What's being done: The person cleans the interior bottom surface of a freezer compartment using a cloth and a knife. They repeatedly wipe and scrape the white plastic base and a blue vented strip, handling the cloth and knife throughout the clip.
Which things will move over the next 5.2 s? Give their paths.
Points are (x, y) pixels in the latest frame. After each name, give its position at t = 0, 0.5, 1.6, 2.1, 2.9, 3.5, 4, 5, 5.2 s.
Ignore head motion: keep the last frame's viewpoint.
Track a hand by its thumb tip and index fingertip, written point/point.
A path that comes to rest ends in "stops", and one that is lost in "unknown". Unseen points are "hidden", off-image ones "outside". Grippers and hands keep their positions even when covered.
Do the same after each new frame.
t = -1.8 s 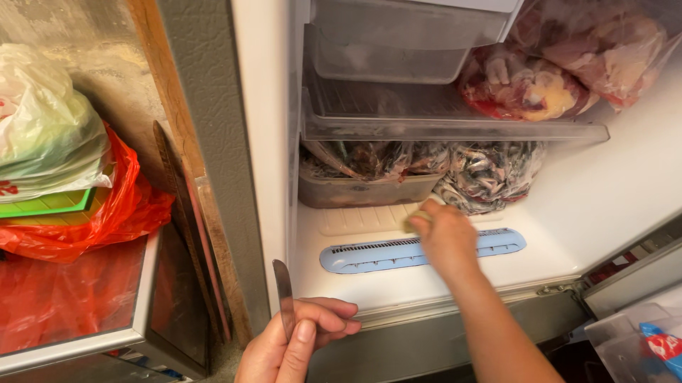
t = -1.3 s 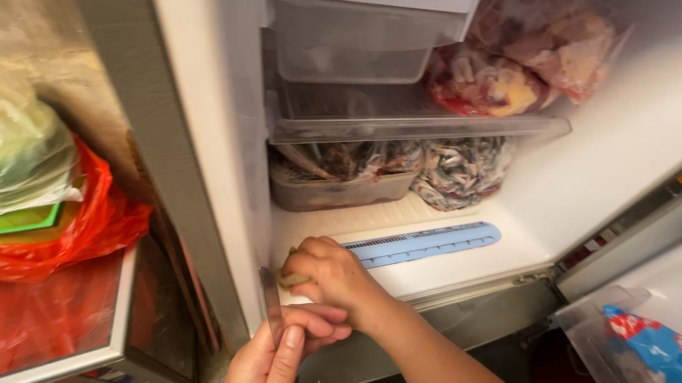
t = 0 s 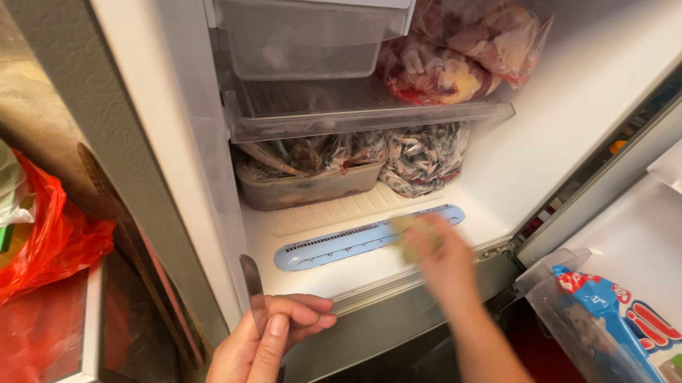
stained yellow-green cloth: (413, 235) (315, 264) (422, 323) (406, 309) (411, 345) outside outside (424, 341) (413, 354)
metal spoon with a flat knife-like handle: (258, 306) (228, 323) (322, 288) (288, 265) (282, 224) (364, 333) outside (344, 305) (340, 308)
left hand: (277, 315)/(307, 317) (249, 327)/(283, 326) (344, 304)/(368, 320) (310, 281)/(344, 300) (306, 248)/(348, 272) (383, 351)/(417, 367) outside (357, 290)/(384, 323) (352, 280)/(376, 313)
right hand: (413, 236)/(425, 222) (319, 282)/(316, 268) (449, 339)/(450, 291) (487, 289)/(486, 245) (504, 293)/(502, 282) (442, 375)/(434, 311) outside/(455, 330) (486, 314)/(480, 288) (468, 314)/(453, 300)

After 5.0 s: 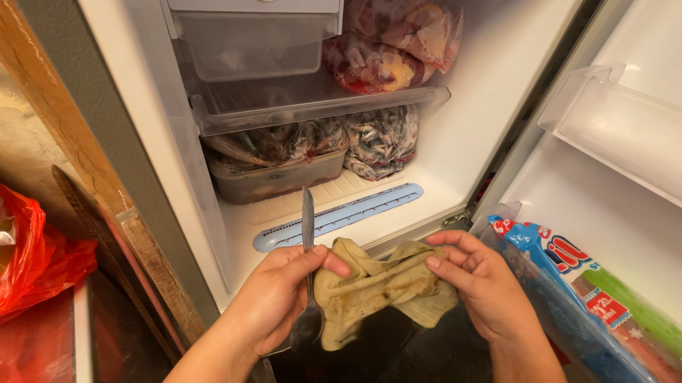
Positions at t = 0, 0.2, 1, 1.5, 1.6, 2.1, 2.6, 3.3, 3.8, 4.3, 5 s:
stained yellow-green cloth: (382, 286) (375, 299) (388, 289) (368, 260) (363, 253) (351, 278) (324, 283) (308, 282) (304, 284) (297, 282) (298, 282)
metal spoon with a flat knife-like handle: (309, 261) (307, 264) (338, 277) (337, 265) (347, 267) (419, 226) (333, 247) (322, 252) (325, 255) (317, 256) (319, 252)
left hand: (319, 248)/(343, 271) (314, 241)/(337, 264) (346, 267)/(361, 297) (349, 269)/(362, 261) (356, 269)/(365, 259) (337, 268)/(325, 244) (301, 284)/(292, 268) (286, 279)/(276, 265) (274, 284)/(264, 269) stops
right hand: (433, 261)/(428, 243) (421, 265)/(409, 257) (396, 273)/(393, 239) (356, 318)/(359, 279) (359, 298)/(357, 274) (421, 224)/(411, 226) (347, 258)/(341, 245) (335, 264)/(329, 252) (340, 267)/(333, 256) (335, 272)/(327, 255) (332, 264)/(326, 253)

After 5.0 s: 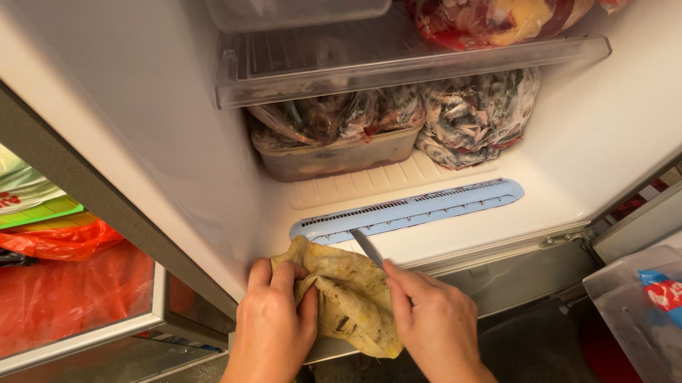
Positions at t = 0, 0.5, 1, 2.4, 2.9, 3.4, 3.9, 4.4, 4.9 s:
stained yellow-green cloth: (345, 295) (356, 288) (363, 300) (358, 294) (356, 287) (362, 290) (373, 289) (375, 276) (358, 289)
metal spoon with a flat knife-like handle: (378, 260) (375, 288) (418, 294) (362, 266) (355, 261) (364, 263) (375, 257) (382, 271) (355, 276)
left hand: (311, 290)/(301, 271) (336, 279)/(322, 242) (329, 261)/(315, 221) (322, 248)/(318, 236) (335, 271)/(322, 251) (345, 290)/(326, 262) (363, 291)/(348, 262) (359, 293)/(356, 262) (328, 303)/(325, 281)
right hand: (393, 280)/(387, 263) (385, 301)/(381, 279) (437, 319)/(434, 299) (402, 304)/(371, 269) (391, 308)/(364, 262) (400, 312)/(374, 266) (403, 304)/(381, 257) (405, 310)/(387, 273) (389, 325)/(363, 278)

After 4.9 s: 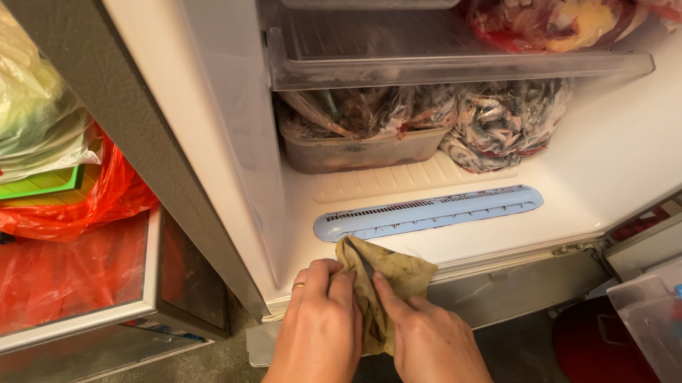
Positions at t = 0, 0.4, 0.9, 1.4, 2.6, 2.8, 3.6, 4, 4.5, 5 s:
stained yellow-green cloth: (379, 285) (381, 283) (381, 279) (404, 295) (401, 286) (405, 285) (409, 295) (409, 292) (414, 296) (416, 295)
metal spoon with a flat knife-like handle: (371, 271) (374, 260) (374, 268) (403, 262) (406, 270) (403, 262) (406, 253) (404, 256) (408, 247) (411, 255)
left hand: (349, 298)/(346, 276) (351, 295)/(351, 270) (354, 293)/(353, 274) (375, 292)/(378, 268) (374, 273)/(372, 251) (384, 272)/(378, 247) (387, 285)/(387, 265) (385, 286)/(384, 266) (388, 285)/(388, 265) (391, 294)/(392, 272)
right hand: (404, 323)/(378, 274) (409, 312)/(384, 263) (410, 325)/(382, 270) (432, 319)/(416, 273) (438, 314)/(414, 269) (441, 308)/(416, 262) (444, 310)/(419, 259) (440, 307)/(414, 257) (446, 280)/(416, 248) (443, 297)/(421, 257)

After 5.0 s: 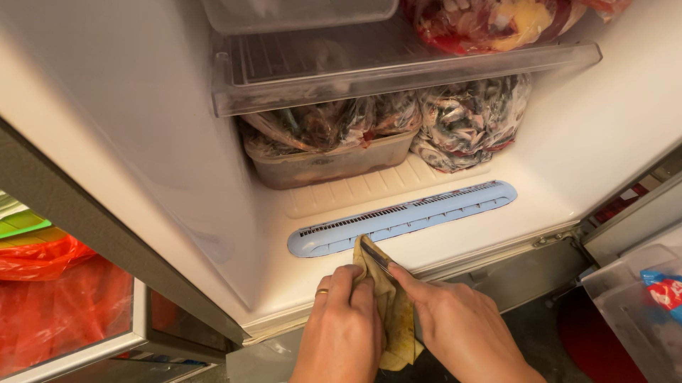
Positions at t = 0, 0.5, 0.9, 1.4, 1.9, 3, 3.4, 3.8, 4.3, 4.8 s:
stained yellow-green cloth: (391, 303) (398, 299) (394, 300) (394, 304) (397, 301) (396, 295) (401, 291) (398, 285) (401, 284) (428, 289)
metal spoon with a flat knife-like handle: (386, 263) (401, 273) (388, 258) (390, 266) (415, 285) (397, 257) (407, 282) (406, 267) (408, 260) (469, 296)
left hand: (367, 305)/(366, 282) (392, 316)/(381, 277) (375, 306)/(371, 271) (369, 310)/(367, 272) (378, 318)/(381, 283) (367, 297)/(362, 274) (377, 324)/(380, 295) (375, 306)/(373, 279) (377, 308)/(380, 283) (400, 295)/(406, 269)
right hand: (420, 302)/(396, 263) (424, 307)/(403, 267) (403, 293)/(391, 267) (406, 284)/(389, 258) (432, 311)/(415, 276) (412, 285)/(407, 258) (427, 308)/(414, 278) (415, 289)/(409, 268) (420, 305)/(418, 269) (482, 330)/(478, 295)

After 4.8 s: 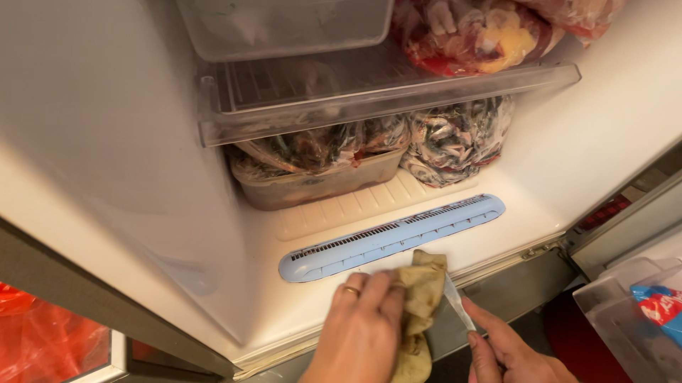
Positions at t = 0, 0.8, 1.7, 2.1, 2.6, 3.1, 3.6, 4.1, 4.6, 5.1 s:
stained yellow-green cloth: (419, 306) (403, 291) (419, 296) (432, 288) (416, 300) (431, 286) (437, 288) (437, 291) (444, 304) (466, 282)
metal spoon with a flat knife-like handle: (458, 307) (410, 269) (435, 280) (450, 295) (423, 268) (453, 283) (442, 260) (439, 263) (440, 284) (468, 262)
left hand: (392, 314)/(396, 287) (395, 309)/(383, 273) (402, 315)/(407, 281) (418, 306)/(423, 273) (392, 302)/(394, 274) (421, 325)/(426, 295) (414, 298)/(414, 268) (416, 300)/(417, 266) (428, 323)/(428, 293) (450, 301)/(450, 271)
right hand: (473, 342)/(468, 306) (417, 299)/(412, 269) (445, 307)/(440, 276) (463, 331)/(459, 299) (435, 297)/(427, 269) (464, 314)/(462, 282) (456, 297)/(452, 268) (454, 297)/(447, 269) (457, 311)/(449, 281) (477, 298)/(473, 270)

